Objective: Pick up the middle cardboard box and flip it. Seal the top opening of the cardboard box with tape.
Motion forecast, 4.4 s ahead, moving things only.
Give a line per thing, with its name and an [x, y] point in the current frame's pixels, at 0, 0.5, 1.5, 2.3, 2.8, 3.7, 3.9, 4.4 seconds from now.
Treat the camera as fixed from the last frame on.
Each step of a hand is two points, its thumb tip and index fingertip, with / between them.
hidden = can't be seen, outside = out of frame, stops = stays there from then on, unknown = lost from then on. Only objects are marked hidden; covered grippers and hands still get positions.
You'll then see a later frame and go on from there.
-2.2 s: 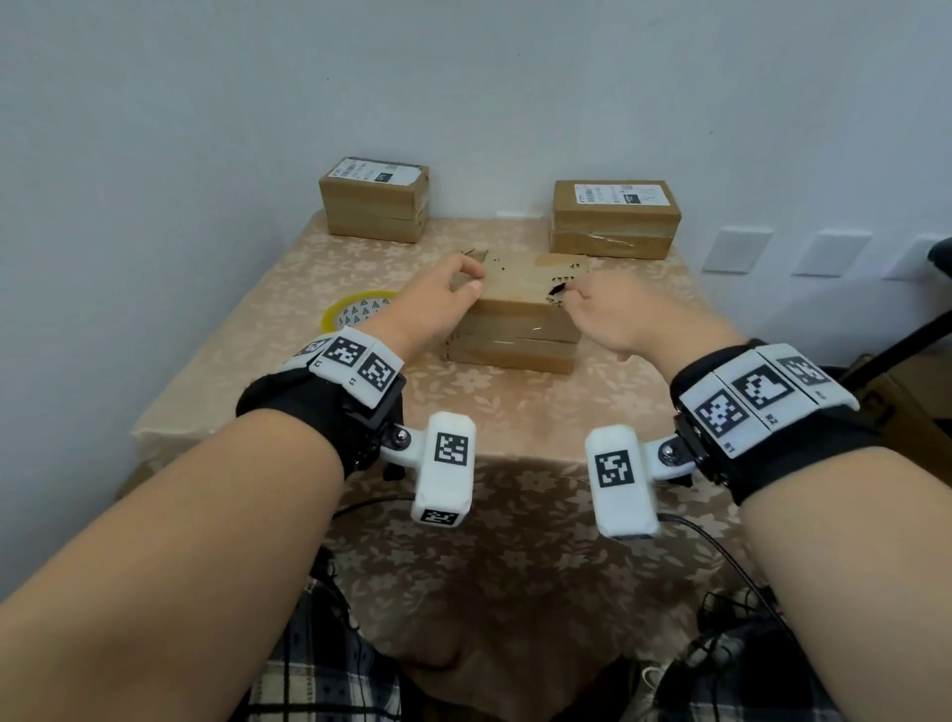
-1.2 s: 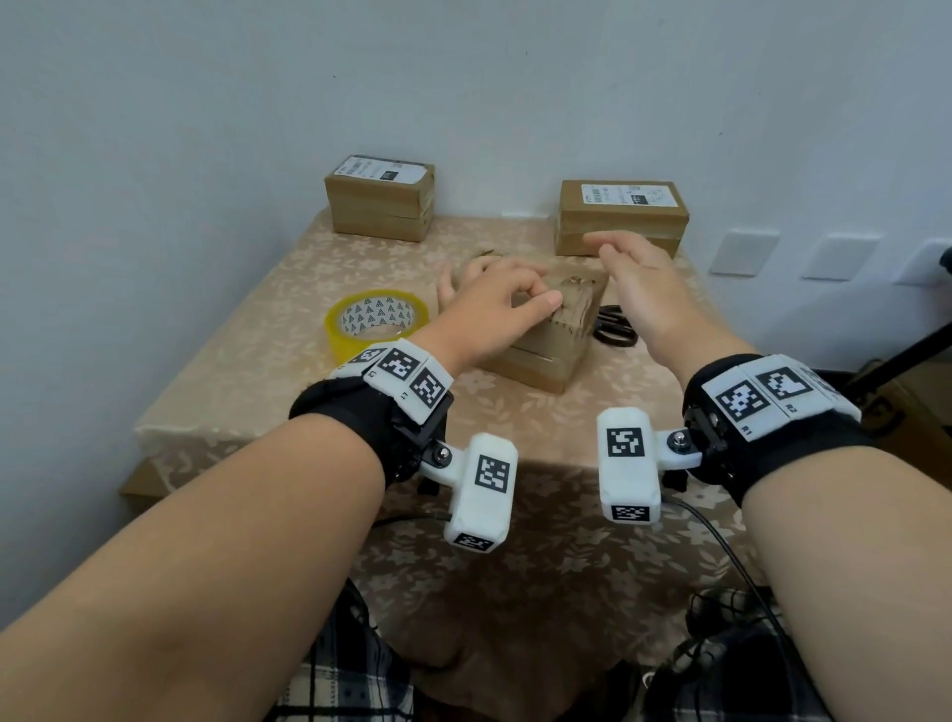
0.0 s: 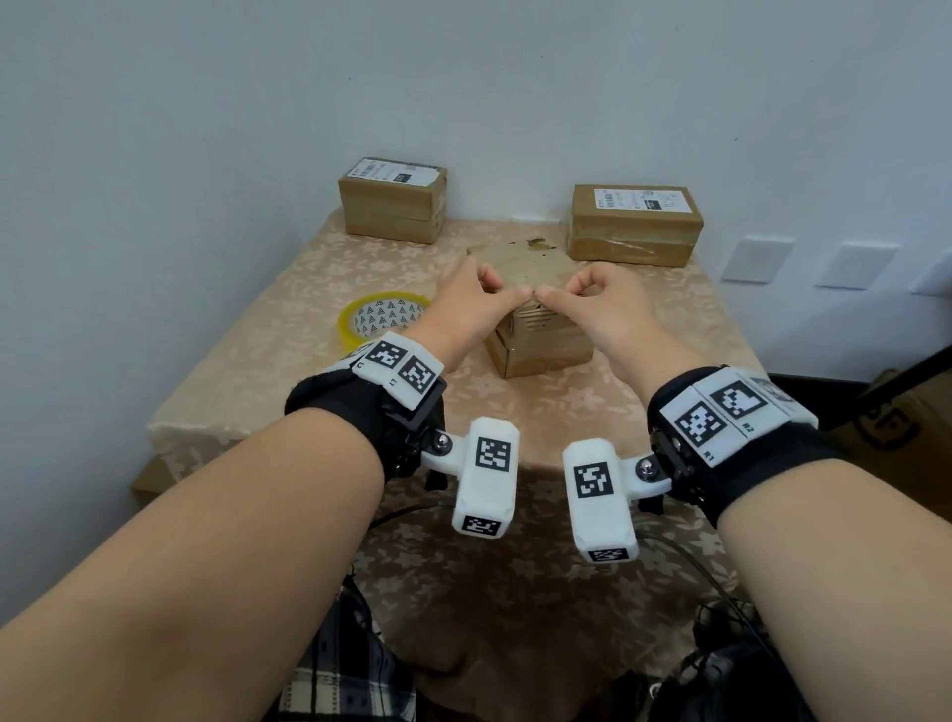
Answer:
yellow tape roll: [385, 325] [397, 342] [471, 172] [493, 219] [456, 243] [425, 300] [421, 304] [431, 316]
left hand: [537, 286]/[505, 288] [449, 294]/[421, 277] [453, 158]/[472, 162] [499, 191]/[508, 200] [483, 168]/[431, 231] [469, 277]/[468, 251] [474, 284]/[478, 260] [483, 294]/[486, 276]
right hand: [535, 285]/[568, 297] [522, 289]/[511, 246] [525, 178]/[540, 158] [522, 214]/[527, 211] [522, 213]/[525, 222] [549, 232]/[552, 246] [558, 249]/[556, 260] [565, 265]/[561, 266]

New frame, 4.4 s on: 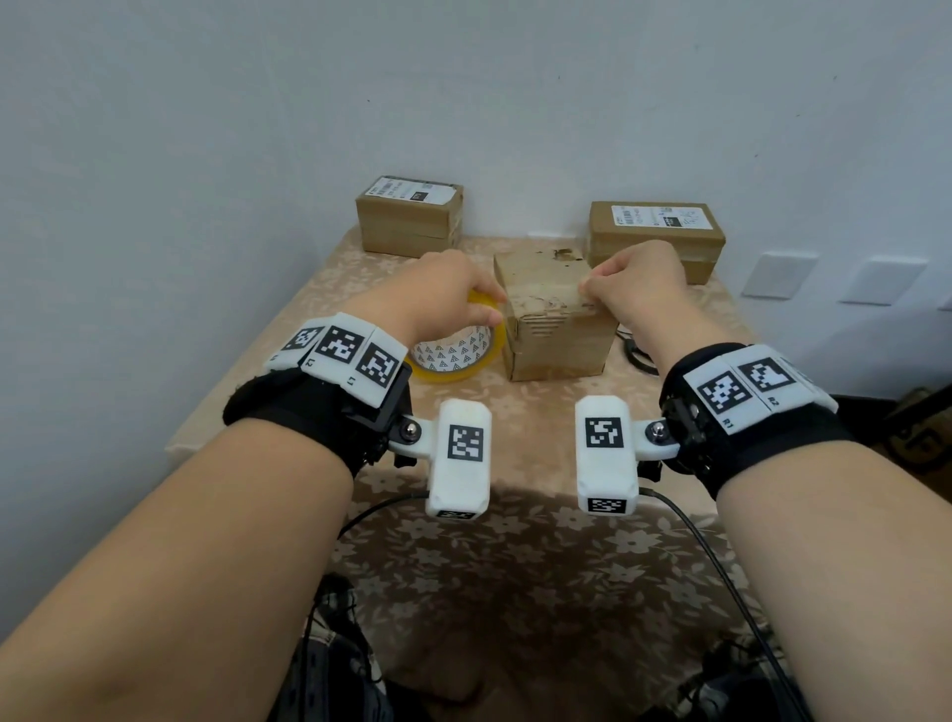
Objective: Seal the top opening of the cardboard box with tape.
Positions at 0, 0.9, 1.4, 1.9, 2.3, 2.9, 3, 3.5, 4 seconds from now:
yellow tape roll: [455, 339] [460, 344] [454, 335] [441, 349] [439, 359] [447, 354] [450, 354] stops
black-handled scissors: [635, 347] [635, 347] [635, 347] [635, 347] [635, 347] [635, 347] [635, 347] [634, 346] [663, 307]
left hand: [505, 314]/[507, 296] [504, 320]/[511, 303] [483, 327]/[465, 280] [485, 325]/[486, 302] [483, 339]/[488, 317] [488, 331]/[481, 299] [491, 328]/[484, 297] [500, 318]/[494, 301] [503, 303]/[487, 307]
right hand: [587, 284]/[583, 286] [553, 339]/[568, 285] [500, 307]/[523, 275] [519, 317]/[519, 279] [501, 294]/[517, 283] [514, 309]/[539, 269] [512, 306]/[542, 269] [644, 361]/[646, 376] [652, 322]/[675, 300]

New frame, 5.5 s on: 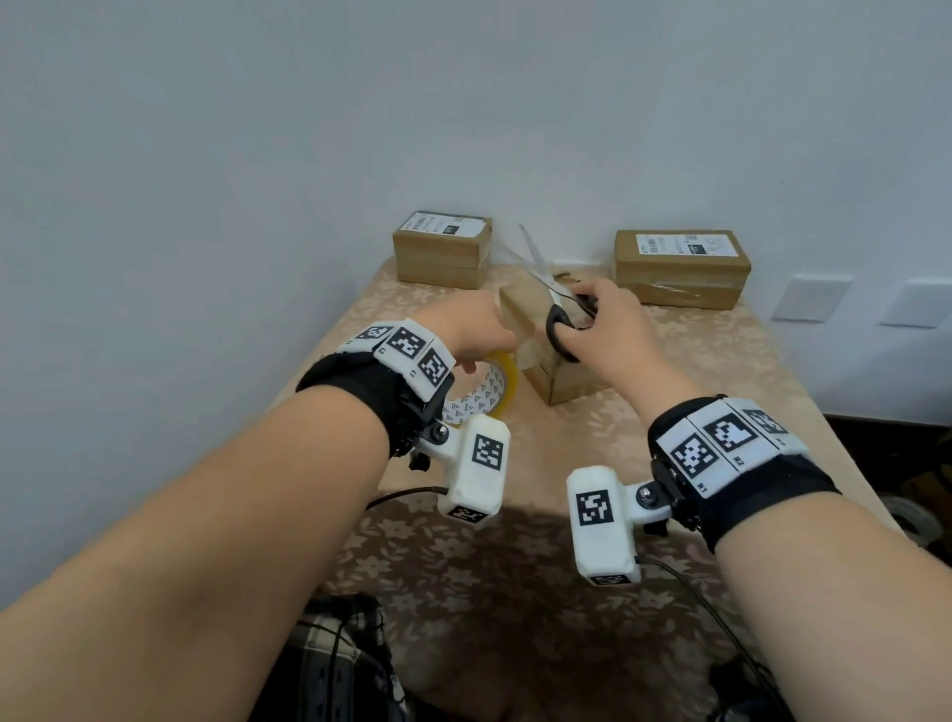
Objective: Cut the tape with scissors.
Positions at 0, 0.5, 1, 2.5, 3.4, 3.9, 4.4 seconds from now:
worn cardboard box without label: [558, 336] [575, 350] stops
yellow tape roll: [476, 384] [463, 396] [467, 390] [466, 388] [452, 393] [463, 401] [489, 395]
black-handled scissors: [555, 292] [638, 437] [566, 424] [560, 406] [585, 405] [620, 423] [649, 408]
left hand: [511, 340]/[493, 354] [488, 341]/[485, 356] [494, 341]/[489, 350] [506, 352]/[485, 352] [493, 343]/[485, 355] [509, 343]/[499, 354] [519, 328]/[518, 342]
right hand: [545, 322]/[569, 292] [598, 421]/[631, 460] [520, 393]/[556, 439] [515, 386]/[558, 421] [538, 402]/[582, 429] [622, 459]/[624, 399] [677, 420]/[682, 403]

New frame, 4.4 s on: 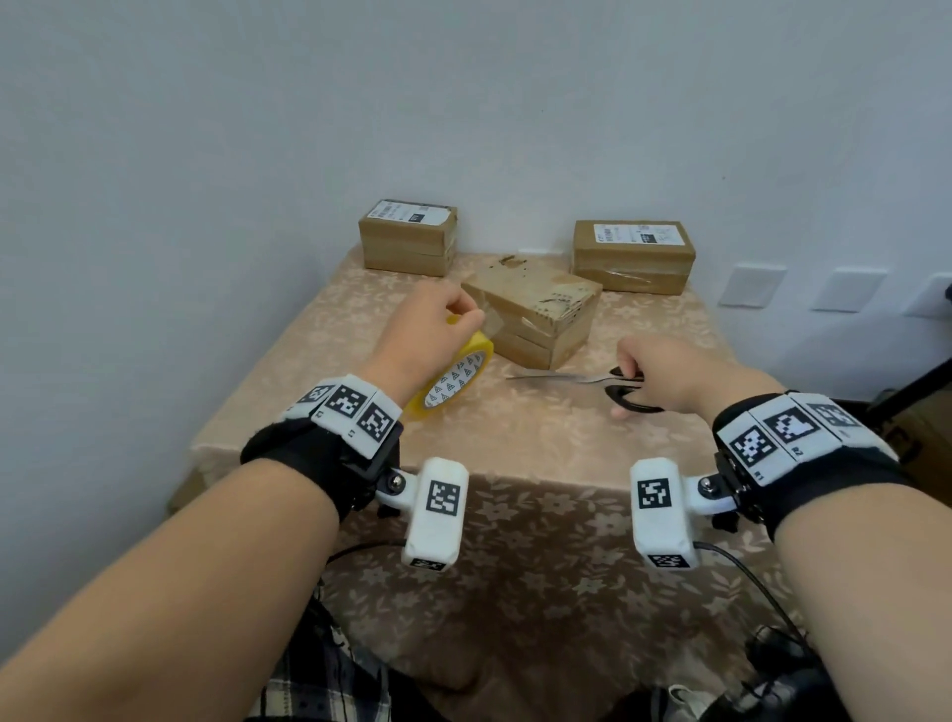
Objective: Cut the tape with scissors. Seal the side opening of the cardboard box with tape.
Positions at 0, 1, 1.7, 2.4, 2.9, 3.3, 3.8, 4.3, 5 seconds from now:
worn cardboard box without label: [533, 310] [533, 310] [529, 310] [547, 324] [542, 330] [542, 330] [542, 330] [542, 330] [553, 328]
yellow tape roll: [452, 372] [464, 362] [470, 367] [494, 369] [478, 363] [483, 341] [467, 359] [477, 355] [477, 360]
left hand: [479, 309]/[479, 322] [476, 292]/[478, 300] [491, 300]/[489, 309] [506, 308]/[504, 318] [496, 294]/[504, 303] [509, 315]/[477, 265] [501, 317]/[493, 302] [516, 308]/[505, 296] [509, 313]/[507, 305]
right hand: [625, 394]/[629, 377] [581, 311]/[599, 307] [560, 277]/[553, 275] [553, 312]/[565, 346] [495, 301]/[516, 321] [511, 276]/[525, 299] [515, 274]/[528, 289] [526, 278]/[540, 292] [544, 292]/[543, 277]

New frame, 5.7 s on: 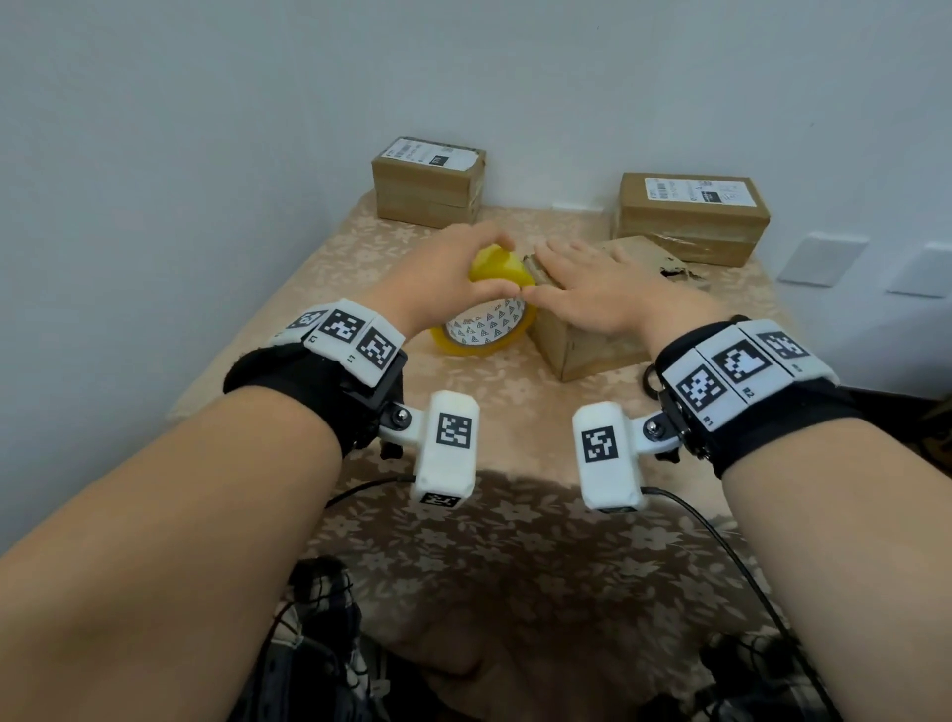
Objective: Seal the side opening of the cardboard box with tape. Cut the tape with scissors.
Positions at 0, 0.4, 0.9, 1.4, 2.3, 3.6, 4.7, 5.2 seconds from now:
worn cardboard box without label: [607, 305] [608, 310] [609, 305] [611, 302] [616, 303] [627, 297] [613, 302] [619, 301]
yellow tape roll: [483, 305] [463, 320] [466, 312] [452, 325] [478, 321] [517, 319] [480, 326] [451, 335]
black-handled scissors: [653, 380] [653, 380] [653, 380] [653, 380] [653, 380] [706, 366] [559, 235] [557, 234]
left hand: [522, 291]/[514, 251] [507, 297]/[505, 267] [505, 290]/[489, 255] [497, 307]/[494, 267] [500, 298]/[501, 251] [550, 273]/[521, 256] [525, 297]/[519, 272] [500, 306]/[493, 284]
right hand: [527, 284]/[537, 242] [539, 279]/[541, 244] [538, 274]/[528, 255] [539, 276]/[549, 256] [549, 288]/[566, 244] [693, 363]/[713, 370] [556, 259]/[581, 227] [558, 262]/[588, 232]

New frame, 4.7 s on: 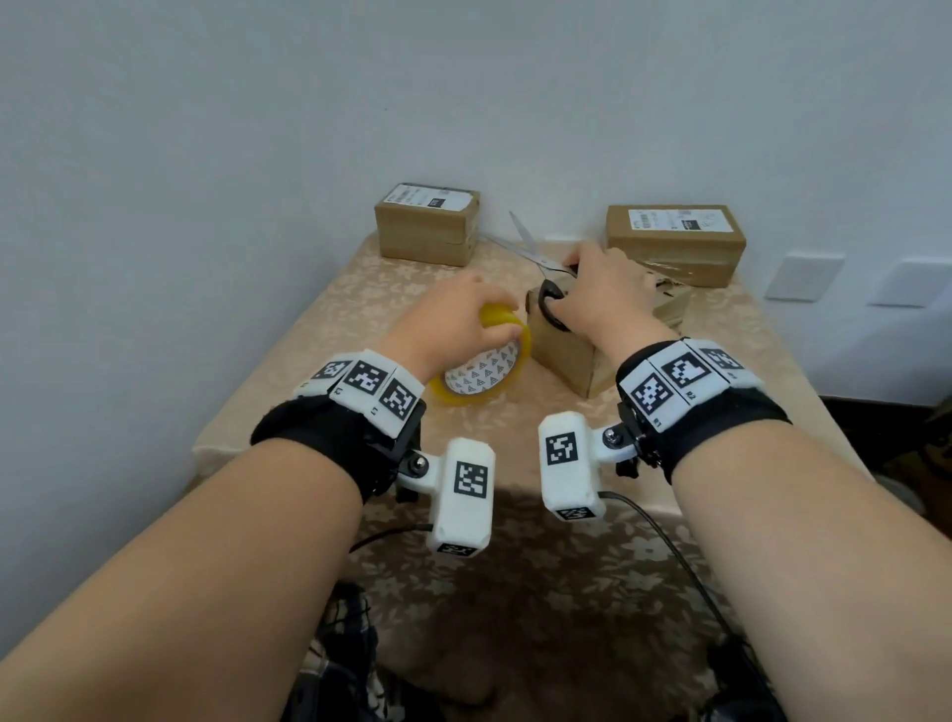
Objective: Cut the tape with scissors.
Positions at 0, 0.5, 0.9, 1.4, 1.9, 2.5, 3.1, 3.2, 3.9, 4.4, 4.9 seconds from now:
worn cardboard box without label: [602, 327] [609, 326] [610, 323] [618, 316] stops
yellow tape roll: [479, 356] [452, 365] [463, 358] [471, 360] [474, 358] [472, 357] [471, 360] [470, 360] [474, 360] [468, 364] [462, 369]
black-handled scissors: [547, 269] [546, 268] [546, 262] [615, 366] [616, 390] [573, 358] [577, 360] [576, 360] [581, 362] [580, 374] [583, 373]
left hand: [519, 327]/[513, 305] [496, 336]/[490, 316] [507, 330]/[500, 307] [509, 326]/[498, 303] [517, 320]/[499, 307] [499, 307]/[485, 311] [494, 313]/[486, 319] [492, 313]/[486, 320] [494, 313]/[488, 320] [489, 314]/[491, 321] [495, 311]/[495, 323]
right hand: [546, 291]/[569, 261] [549, 293]/[575, 265] [548, 288]/[573, 263] [585, 354]/[602, 398] [572, 364]/[600, 413] [530, 343]/[561, 385] [532, 347]/[571, 387] [532, 350]/[571, 386] [535, 353]/[571, 384] [536, 374]/[577, 406] [537, 383]/[597, 400]

